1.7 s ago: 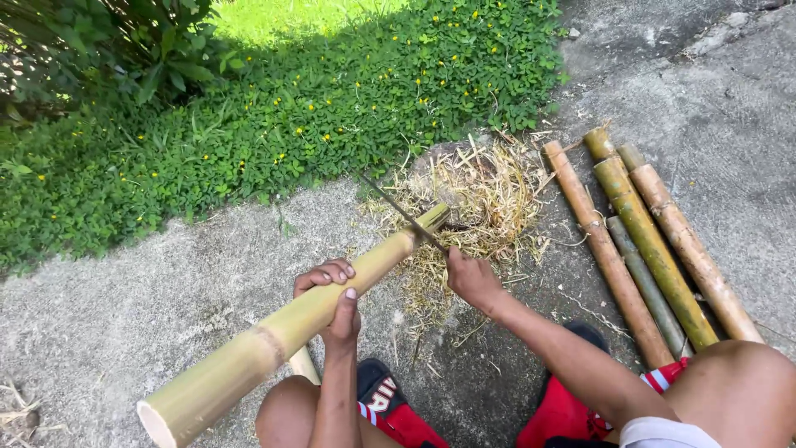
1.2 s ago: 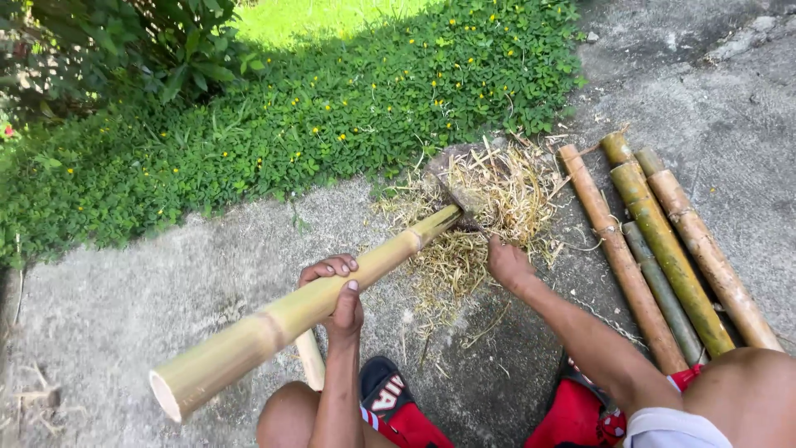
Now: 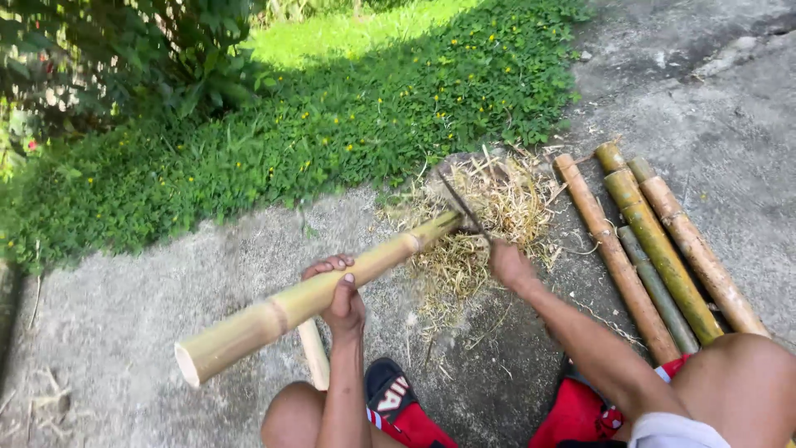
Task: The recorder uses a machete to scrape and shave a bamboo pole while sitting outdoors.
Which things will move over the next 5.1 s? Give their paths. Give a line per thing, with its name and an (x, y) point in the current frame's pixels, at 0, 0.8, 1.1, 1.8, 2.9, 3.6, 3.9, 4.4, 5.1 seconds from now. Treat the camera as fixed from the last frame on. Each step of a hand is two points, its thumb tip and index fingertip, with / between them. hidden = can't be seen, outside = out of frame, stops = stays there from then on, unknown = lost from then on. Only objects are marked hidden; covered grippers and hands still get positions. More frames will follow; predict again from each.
machete with wrapped handle: (474, 219) (468, 224) (432, 231) (426, 238) (429, 232) (442, 237) (430, 237) (471, 228) (468, 217)
left hand: (350, 273)/(327, 264) (363, 267)/(342, 258) (362, 262)/(339, 256) (362, 260)/(337, 257) (351, 262)/(329, 262) (355, 269)/(330, 263) (350, 268)/(326, 261) (356, 274)/(332, 267) (342, 260)/(320, 255)
right hand: (499, 253)/(494, 252) (488, 250)/(491, 261) (462, 256)/(461, 265) (456, 261)/(457, 268) (458, 256)/(458, 250) (469, 262)/(470, 266) (463, 259)/(463, 265) (481, 251)/(480, 270) (490, 240)/(489, 244)

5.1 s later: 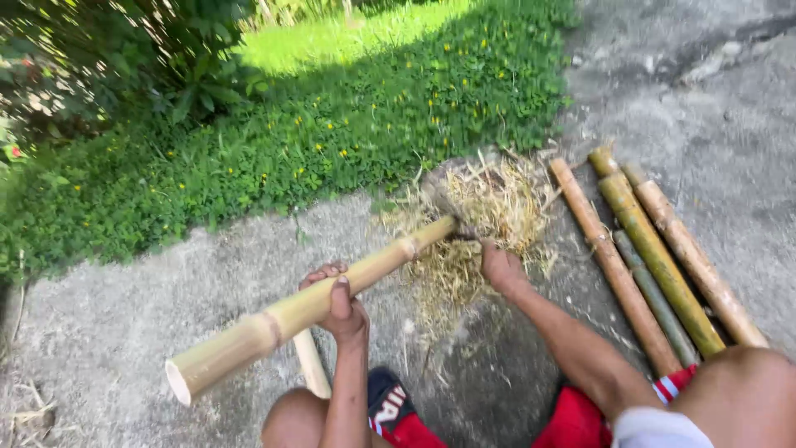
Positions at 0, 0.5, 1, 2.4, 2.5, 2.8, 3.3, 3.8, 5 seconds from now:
pale shaved bamboo pole: (325, 296) (326, 299) (324, 292) (341, 306) (342, 304) (340, 303) (339, 305) (337, 298) (330, 300)
machete with wrapped handle: (465, 227) (443, 240) (475, 226) (432, 257) (451, 253) (442, 248) (438, 250) (435, 250) (472, 233)
left hand: (340, 274)/(317, 269) (346, 279)/(322, 276) (342, 272)/(317, 278) (368, 275)/(341, 279) (366, 278)/(340, 283) (368, 282)/(338, 287) (364, 278)/(336, 282) (358, 276)/(330, 282) (351, 276)/(326, 283)
right hand: (488, 250)/(487, 254) (466, 262)/(467, 272) (489, 257)/(489, 256) (466, 285)/(467, 295) (473, 273)/(473, 281) (465, 269)/(467, 278) (470, 273)/(470, 282) (466, 275)/(468, 282) (500, 268)/(499, 268)

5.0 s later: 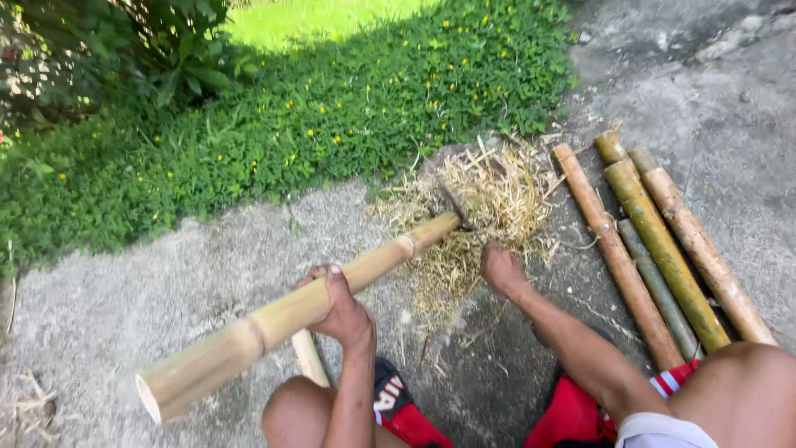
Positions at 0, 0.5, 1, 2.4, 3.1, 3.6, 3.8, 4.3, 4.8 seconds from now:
pale shaved bamboo pole: (315, 300) (314, 302) (317, 307) (318, 303) (403, 349) (465, 318) (473, 328) (472, 315) (464, 293)
machete with wrapped handle: (465, 220) (423, 237) (464, 219) (471, 224) (498, 257) (536, 227) (570, 213) (475, 233) (464, 239)
left hand: (336, 274)/(309, 282) (336, 270)/(309, 280) (335, 273)/(313, 281) (342, 274)/(313, 284) (407, 309)/(416, 281) (473, 352)/(453, 304) (469, 319)/(477, 288) (492, 288)/(470, 236) (489, 301)/(471, 253)
right hand: (493, 256)/(492, 255) (450, 263)/(453, 271) (490, 257)/(490, 258) (495, 253)/(492, 253) (508, 272)/(493, 279) (539, 266)/(533, 278) (569, 275)/(575, 272) (532, 259)/(531, 233) (512, 230)/(520, 232)

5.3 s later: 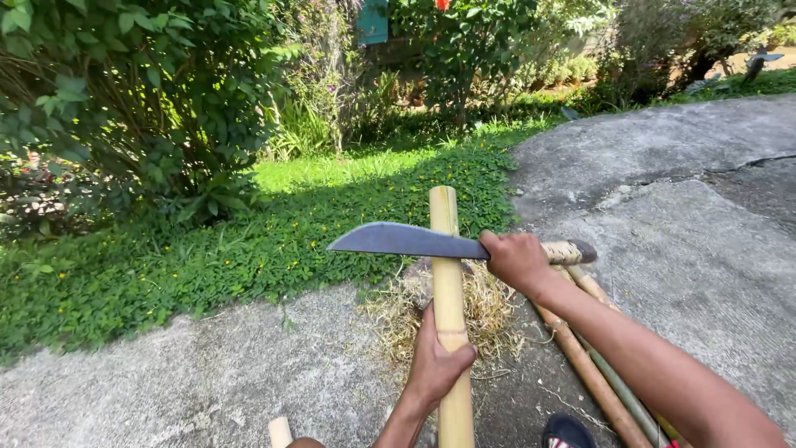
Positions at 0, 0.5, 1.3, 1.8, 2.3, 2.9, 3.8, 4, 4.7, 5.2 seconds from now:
pale shaved bamboo pole: (451, 333) (449, 339) (445, 341) (447, 345) (442, 349) (445, 345) (445, 344) (443, 348) stops
machete with wrapped handle: (453, 248) (461, 248) (447, 348) (450, 312) (447, 327) (456, 270) (473, 211) (448, 321) (445, 337) (460, 261)
left hand: (471, 350)/(450, 297) (472, 363)/(455, 320) (470, 378)/(463, 348) (471, 377)/(460, 340) (464, 375)/(449, 332) (464, 378)/(457, 336) (466, 384)/(449, 337) (455, 374)/(446, 341) (460, 381)/(452, 353) (453, 369)/(448, 337)
right hand: (490, 250)/(493, 252) (499, 263)/(502, 262) (486, 333)/(487, 333) (486, 311)/(491, 314) (483, 318)/(490, 322) (494, 277)/(494, 277) (503, 238)/(504, 242) (483, 323)/(485, 319) (479, 340)/(482, 335) (477, 295)/(481, 296)

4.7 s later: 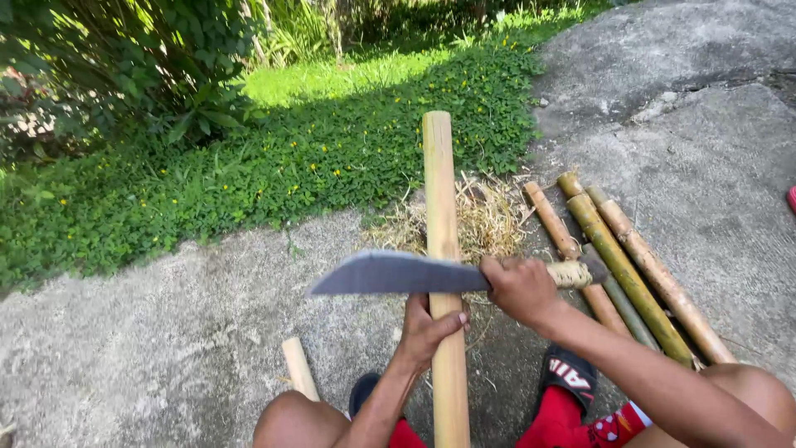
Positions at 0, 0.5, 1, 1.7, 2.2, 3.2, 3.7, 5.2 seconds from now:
pale shaved bamboo pole: (445, 294) (444, 292) (441, 293) (443, 296) (435, 288) (440, 280) (452, 269) (442, 279)
machete with wrapped handle: (450, 275) (472, 194) (461, 257) (464, 254) (457, 232) (469, 225) (449, 289) (446, 256)
left hand: (465, 322)/(458, 292) (458, 312)/(454, 277) (456, 307)/(456, 281) (454, 309)/(454, 283) (450, 304)/(452, 280) (454, 298)/(448, 265) (445, 286)/(458, 277) (425, 282)/(448, 277)
right hand: (487, 279)/(490, 274) (489, 234)/(493, 234) (478, 265)/(489, 261) (480, 266)/(496, 267) (476, 260)/(489, 262) (484, 254)/(491, 251) (488, 285)/(485, 268) (475, 259)/(480, 254)

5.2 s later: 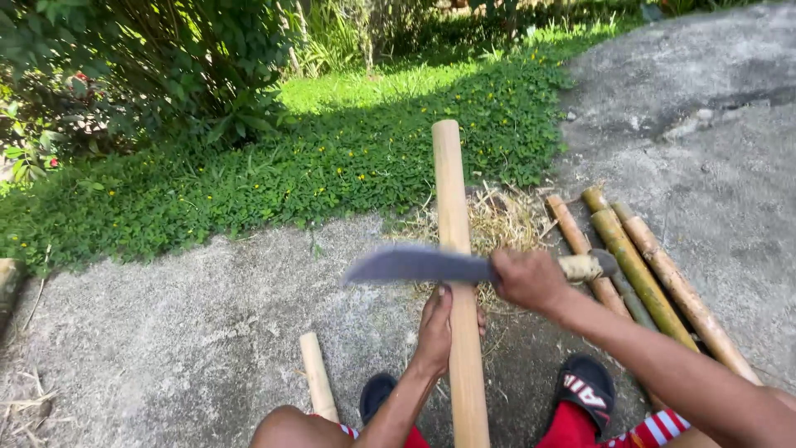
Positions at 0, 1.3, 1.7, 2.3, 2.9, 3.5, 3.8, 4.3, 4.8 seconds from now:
machete with wrapped handle: (465, 268) (517, 177) (564, 217) (558, 239) (549, 266) (558, 253) (553, 264) (557, 256) (556, 271)
left hand: (443, 292)/(467, 289) (456, 283)/(442, 266) (470, 277)/(416, 239) (471, 270)/(450, 236) (468, 278)/(456, 267) (475, 283)/(460, 252) (475, 283)/(466, 266) (475, 287)/(463, 261) (476, 284)/(469, 271)
right hand: (494, 272)/(499, 267) (532, 206)/(529, 193) (626, 244)/(618, 217) (670, 257)/(602, 224) (662, 289)/(598, 254) (658, 273)/(599, 241) (654, 282)/(598, 250) (650, 266)/(591, 245) (658, 285)/(597, 252)

